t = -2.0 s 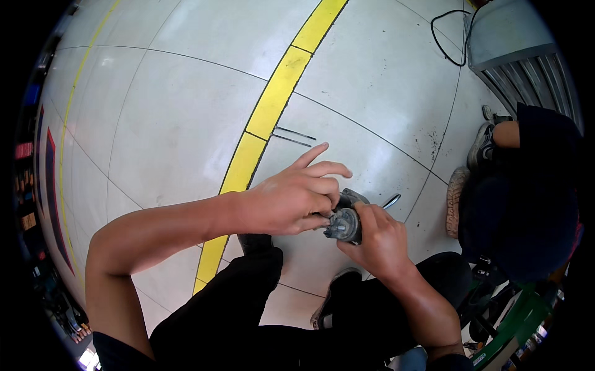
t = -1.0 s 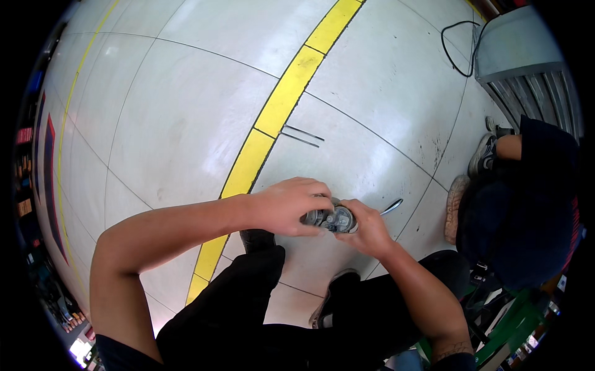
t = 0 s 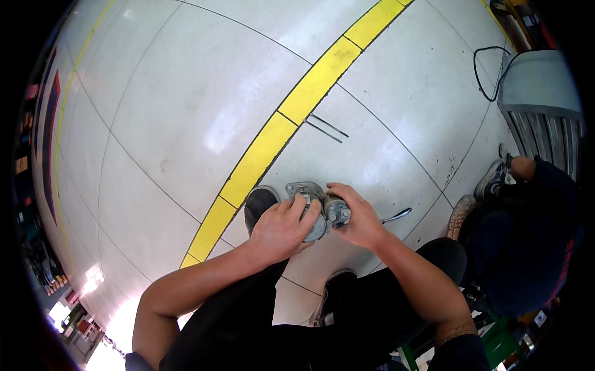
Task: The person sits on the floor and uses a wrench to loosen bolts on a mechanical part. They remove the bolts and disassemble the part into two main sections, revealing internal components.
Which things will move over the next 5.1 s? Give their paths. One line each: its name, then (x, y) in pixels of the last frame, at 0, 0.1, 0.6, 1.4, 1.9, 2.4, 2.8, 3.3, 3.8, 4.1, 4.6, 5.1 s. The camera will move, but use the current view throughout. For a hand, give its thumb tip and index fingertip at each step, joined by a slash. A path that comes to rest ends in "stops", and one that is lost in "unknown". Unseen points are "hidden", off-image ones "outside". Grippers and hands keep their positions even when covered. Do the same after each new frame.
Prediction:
grey starter drive housing with solenoid: (327, 203) (328, 203) (326, 198) (327, 198) (327, 199) (329, 198) (329, 197) (327, 199) (320, 199) stops
black cylindrical motor casing: (311, 219) (314, 221) (313, 218) (317, 220) (317, 220) (319, 219) (318, 219) (314, 217) (310, 207) hidden hidden hidden
left hand: (305, 240)/(313, 204) (309, 240)/(315, 203) (309, 234)/(313, 200) (313, 239)/(318, 202) (313, 239)/(319, 203) (318, 237)/(321, 201) (316, 237)/(321, 201) (310, 239)/(314, 201) (314, 228)/(320, 207) (308, 223)/(315, 210) (303, 222)/(308, 215) (307, 217)/(305, 214)
right hand: (331, 223)/(329, 192) (337, 223)/(334, 190) (339, 220)/(342, 210) (339, 222)/(342, 220) (341, 223)/(346, 220) (341, 220)/(345, 213) (341, 222)/(343, 211) (343, 226)/(339, 195) (332, 228)/(324, 194) (327, 229)/(321, 196) stops

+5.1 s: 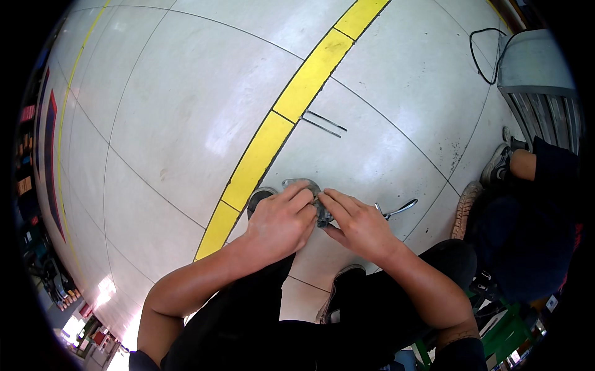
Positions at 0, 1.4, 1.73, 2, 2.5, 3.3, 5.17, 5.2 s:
left hand: (309, 217)/(307, 213) (294, 231)/(301, 222) (296, 230)/(301, 220) (299, 229)/(301, 221) (300, 228)/(297, 225) (297, 227)/(305, 218) (305, 227)/(303, 219) (305, 228)/(304, 219)
right hand: (328, 230)/(322, 196) (319, 238)/(314, 207) (318, 239)/(315, 206) (318, 239)/(315, 206) (320, 239)/(316, 208) (319, 237)/(318, 203) stops

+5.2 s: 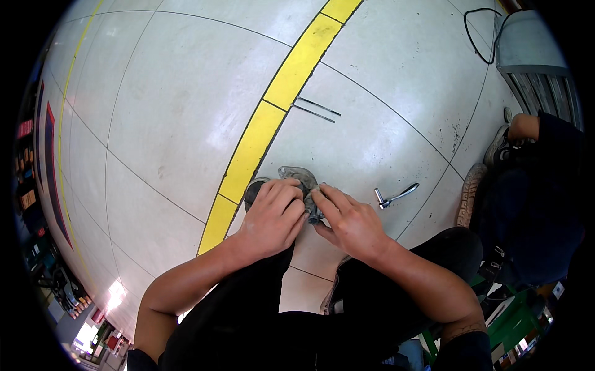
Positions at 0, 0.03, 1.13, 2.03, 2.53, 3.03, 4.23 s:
small metal nut: hidden hidden hidden hidden hidden (284, 156) (285, 129)
left hand: (302, 216)/(299, 208) (301, 217)/(299, 207) (296, 224)/(298, 205) (299, 223)/(304, 202) (305, 215)/(307, 201) (288, 169)/(283, 164) (301, 214)/(304, 194)

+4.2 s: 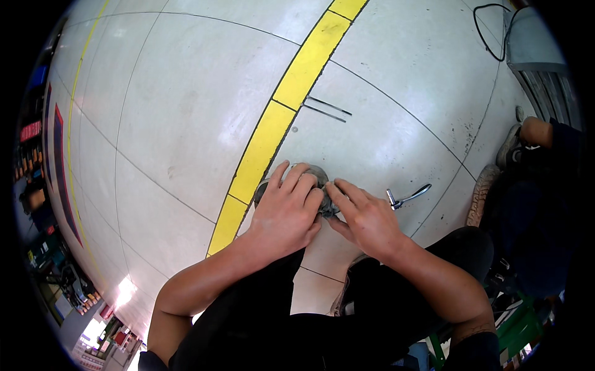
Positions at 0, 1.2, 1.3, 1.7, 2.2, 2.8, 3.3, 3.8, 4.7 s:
grey starter drive housing with solenoid: (322, 185) (323, 185) (323, 185) (322, 185) (326, 183) (325, 189) (319, 188) (318, 189) (317, 197)
black cylindrical motor casing: hidden hidden hidden (304, 190) (307, 198) (309, 207) (302, 212) (304, 213) (258, 210)
left hand: (311, 216)/(314, 196) (315, 216)/(319, 196) (315, 216)/(319, 197) (313, 215)/(319, 203) (305, 218)/(320, 192) (299, 232)/(312, 193) (294, 234)/(304, 199) (288, 239)/(304, 205) (253, 230)/(237, 183)

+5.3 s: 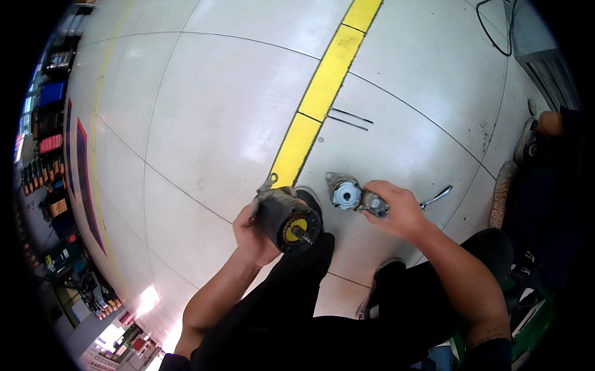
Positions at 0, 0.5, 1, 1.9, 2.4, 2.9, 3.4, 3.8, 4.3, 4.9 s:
grey starter drive housing with solenoid: (355, 196) (364, 188) (371, 180) stops
black cylindrical motor casing: (286, 220) (282, 203) (302, 216) (328, 230) (327, 231) (327, 230) (323, 221) (316, 224) (317, 229) (321, 229)
metal armature rotor with shaft: (297, 231) (284, 205) (304, 219) (338, 236) (332, 238) (332, 237) (337, 230) (351, 235) (356, 242) (358, 245)
left hand: (245, 195)/(288, 188) (251, 182)/(296, 184) (272, 191)/(322, 203) (299, 201)/(337, 204) (297, 200)/(340, 209) (296, 197)/(339, 207) (290, 196)/(325, 196) (289, 209)/(306, 190) (297, 220)/(305, 194) (303, 213)/(314, 195)
right hand: (366, 214)/(366, 189) (374, 206)/(377, 183) (385, 191)/(391, 184) (344, 264)/(348, 236) (335, 254)/(341, 237) (335, 252)/(338, 236) (342, 243)/(345, 226) (346, 243)/(353, 223) (346, 251)/(360, 238) (346, 254)/(361, 244)

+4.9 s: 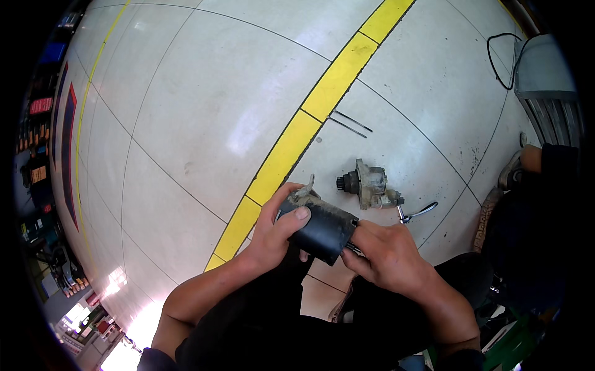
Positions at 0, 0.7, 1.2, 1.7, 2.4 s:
black cylindrical motor casing: (317, 228) (309, 230) (313, 233) (238, 199) (273, 208)
metal armature rotor with shaft: (352, 248) (342, 252) (349, 255) (369, 237) (379, 225)
left hand: (303, 210)/(311, 194) (288, 207)/(301, 201) (297, 212)/(305, 198) (209, 178)/(240, 179) (239, 171)/(283, 180)
right hand: (339, 256)/(355, 247) (333, 262)/(349, 255) (342, 264)/(358, 257) (380, 260)/(389, 251) (396, 240)/(388, 247)

